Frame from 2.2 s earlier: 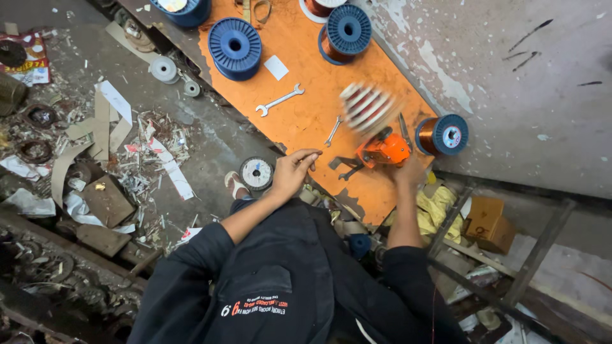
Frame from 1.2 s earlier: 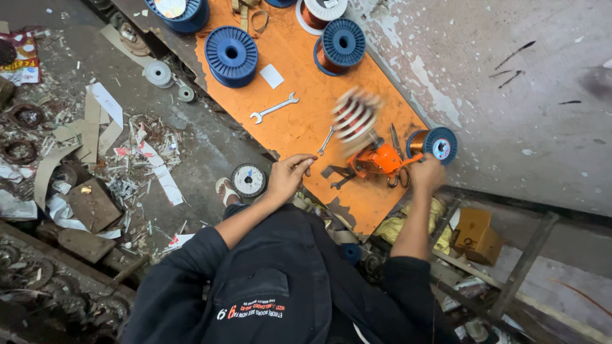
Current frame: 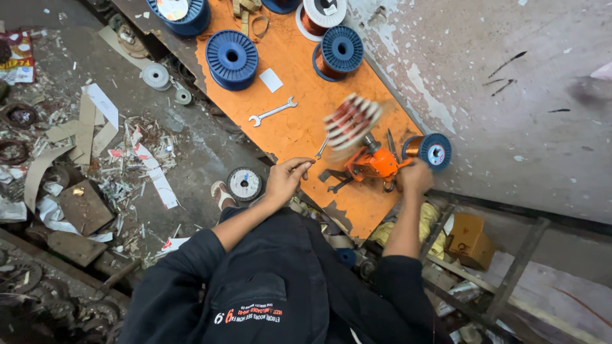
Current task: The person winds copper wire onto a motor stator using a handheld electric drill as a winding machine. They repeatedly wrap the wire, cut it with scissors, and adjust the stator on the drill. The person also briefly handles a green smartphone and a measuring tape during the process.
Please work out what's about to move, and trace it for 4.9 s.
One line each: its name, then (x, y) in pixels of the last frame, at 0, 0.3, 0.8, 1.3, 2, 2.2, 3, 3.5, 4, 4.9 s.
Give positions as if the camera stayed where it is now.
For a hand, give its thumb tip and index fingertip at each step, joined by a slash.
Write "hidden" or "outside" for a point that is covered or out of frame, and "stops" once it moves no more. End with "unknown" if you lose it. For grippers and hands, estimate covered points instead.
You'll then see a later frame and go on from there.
orange winder's crank handle: (405, 163) (375, 180) (402, 191) (394, 172) (410, 186) (415, 169) (390, 198) (418, 175) (398, 176) (375, 181)
right hand: (406, 161)/(411, 159) (368, 178)/(378, 185) (404, 192)/(413, 195) (384, 169)/(396, 166) (413, 187)/(420, 188) (415, 165)/(423, 166) (387, 209)/(393, 208) (419, 170)/(428, 168) (387, 167)/(395, 164) (365, 178)/(376, 180)

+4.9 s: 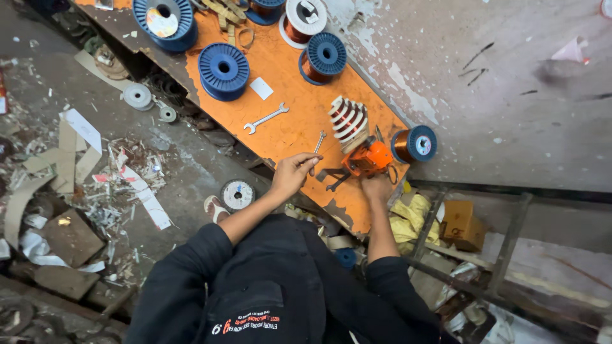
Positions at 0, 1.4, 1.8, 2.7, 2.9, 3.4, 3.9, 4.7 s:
stepped white coil former with copper windings: (349, 121) (362, 120) (373, 123) (368, 122) (370, 121) (375, 123) stops
orange winder's crank handle: (371, 174) (397, 172) stops
left hand: (316, 160)/(320, 158) (368, 116)/(361, 109) (369, 136)/(367, 127) (354, 149)/(356, 136) (357, 149)/(357, 136) (358, 144)/(368, 132) (360, 145)/(365, 127) (363, 147)/(368, 136)
right hand: (361, 171)/(372, 173) (526, 270)/(538, 263) (528, 279)/(521, 283) (376, 151)/(383, 146) (375, 151)/(382, 146) (372, 151)/(376, 148) (372, 149)/(377, 144) (370, 147)/(374, 143)

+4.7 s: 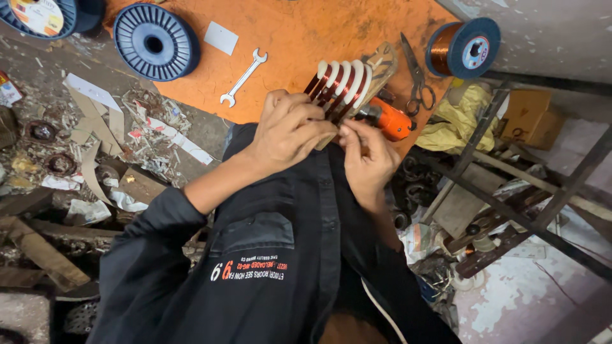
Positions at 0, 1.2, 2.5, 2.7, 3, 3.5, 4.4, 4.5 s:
stepped white coil former with copper windings: (345, 89) (352, 77) (340, 77) (331, 79) (314, 76) (307, 80) (297, 70) (297, 70)
large metal scissors: (417, 78) (417, 78) (417, 78) (417, 78) (408, 76) (423, 92) (338, 127) (340, 129)
left hand: (331, 136)/(333, 123) (336, 127)/(349, 110) (320, 123)/(324, 107) (300, 111)/(300, 112) (292, 107)/(295, 123) (290, 120)/(288, 119) (283, 118)/(279, 112) (280, 119)/(274, 109)
right hand: (346, 126)/(351, 120) (337, 130)/(341, 125) (357, 132)/(362, 125) (440, 104)/(445, 95) (412, 109)/(418, 90) (411, 126)/(433, 94) (344, 165)/(337, 126) (346, 165)/(339, 129)

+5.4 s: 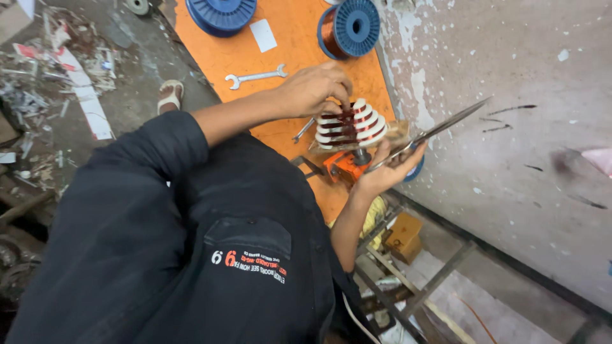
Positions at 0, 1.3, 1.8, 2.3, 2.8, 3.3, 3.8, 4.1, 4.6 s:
stepped white coil former with copper windings: (352, 127) (355, 131) (362, 132) (365, 132) (371, 134) (372, 133) (371, 135) (367, 135) (372, 122)
large metal scissors: (421, 140) (414, 131) (415, 133) (414, 132) (413, 132) (409, 129) (408, 123) (401, 125) (330, 209)
left hand: (337, 117)/(344, 110) (336, 122)/(346, 118) (340, 121)/(349, 118) (337, 123)/(349, 120) (340, 122)/(349, 116) (328, 63)/(328, 62) (289, 136)/(292, 122) (274, 152)/(277, 154) (244, 153)/(247, 148)
right hand: (382, 140)/(421, 140) (381, 138)/(413, 138) (382, 138)/(414, 138) (380, 137)/(413, 136) (381, 137)/(414, 137) (379, 135)/(414, 134) (380, 129)/(414, 127) (378, 128)/(413, 127) (314, 213)/(334, 196)

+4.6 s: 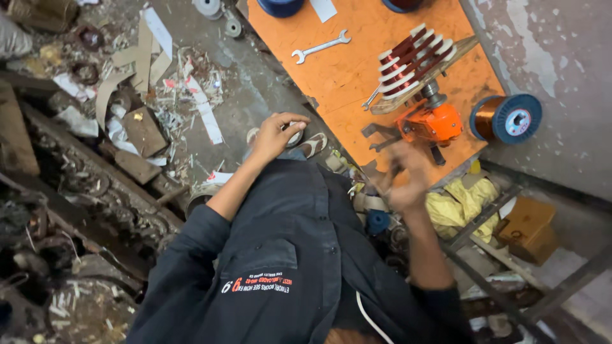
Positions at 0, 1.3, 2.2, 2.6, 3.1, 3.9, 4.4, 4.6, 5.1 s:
stepped white coil former with copper windings: (417, 65) (417, 65) (417, 65) (417, 65) (417, 65) (414, 47) (409, 51) (413, 56) (411, 59)
large metal scissors: (393, 170) (413, 155) (428, 147) stops
left hand: (303, 124)/(306, 119) (336, 107)/(337, 113) (356, 124)/(359, 129) (353, 128)/(351, 134) (353, 111)/(355, 101) (377, 105)/(377, 68) (364, 94)/(362, 69) (363, 94)/(364, 72) (364, 92)/(363, 77)
right hand: (375, 176)/(395, 155) (392, 159)/(416, 147) (354, 137)/(350, 139) (355, 146)/(351, 148) (369, 152)/(371, 144) (332, 99)/(352, 83) (369, 108)/(352, 114) (373, 103)/(357, 103) (371, 93)/(363, 104)

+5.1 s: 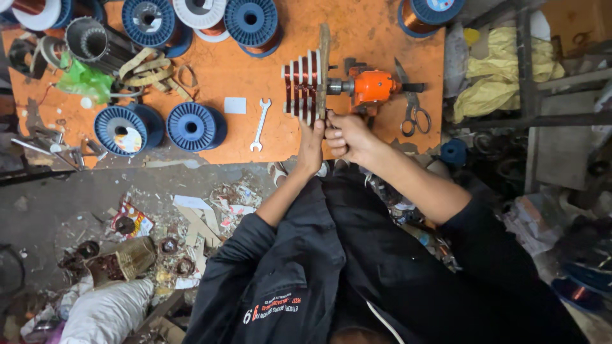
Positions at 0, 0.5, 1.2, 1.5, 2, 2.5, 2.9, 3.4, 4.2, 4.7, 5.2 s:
stepped white coil former with copper windings: (306, 86) (312, 88) (320, 77) (317, 75) (308, 85) (308, 82) (305, 75) (306, 78) stops
small silver wrench: (328, 118) hidden hidden hidden hidden hidden (328, 130) (333, 133) (336, 124) (338, 128) hidden
left hand: (319, 120)/(317, 108) (324, 122)/(314, 107) (321, 114)/(319, 125) (320, 110)/(310, 111) (324, 119)/(312, 102) (322, 116)/(312, 121) (318, 115)/(313, 116) (319, 116)/(317, 114) (322, 116)/(312, 120) (320, 114)/(315, 111) (323, 118)/(313, 120)
right hand: (330, 113)/(329, 125) (333, 121)/(331, 126) (325, 116)/(331, 114) (331, 129)/(329, 128) (336, 119)/(325, 129) (323, 115)/(330, 107) (333, 126)/(329, 133) (331, 113)/(319, 125) (337, 123)/(334, 136) (335, 110)/(329, 124) (321, 123)/(323, 126)

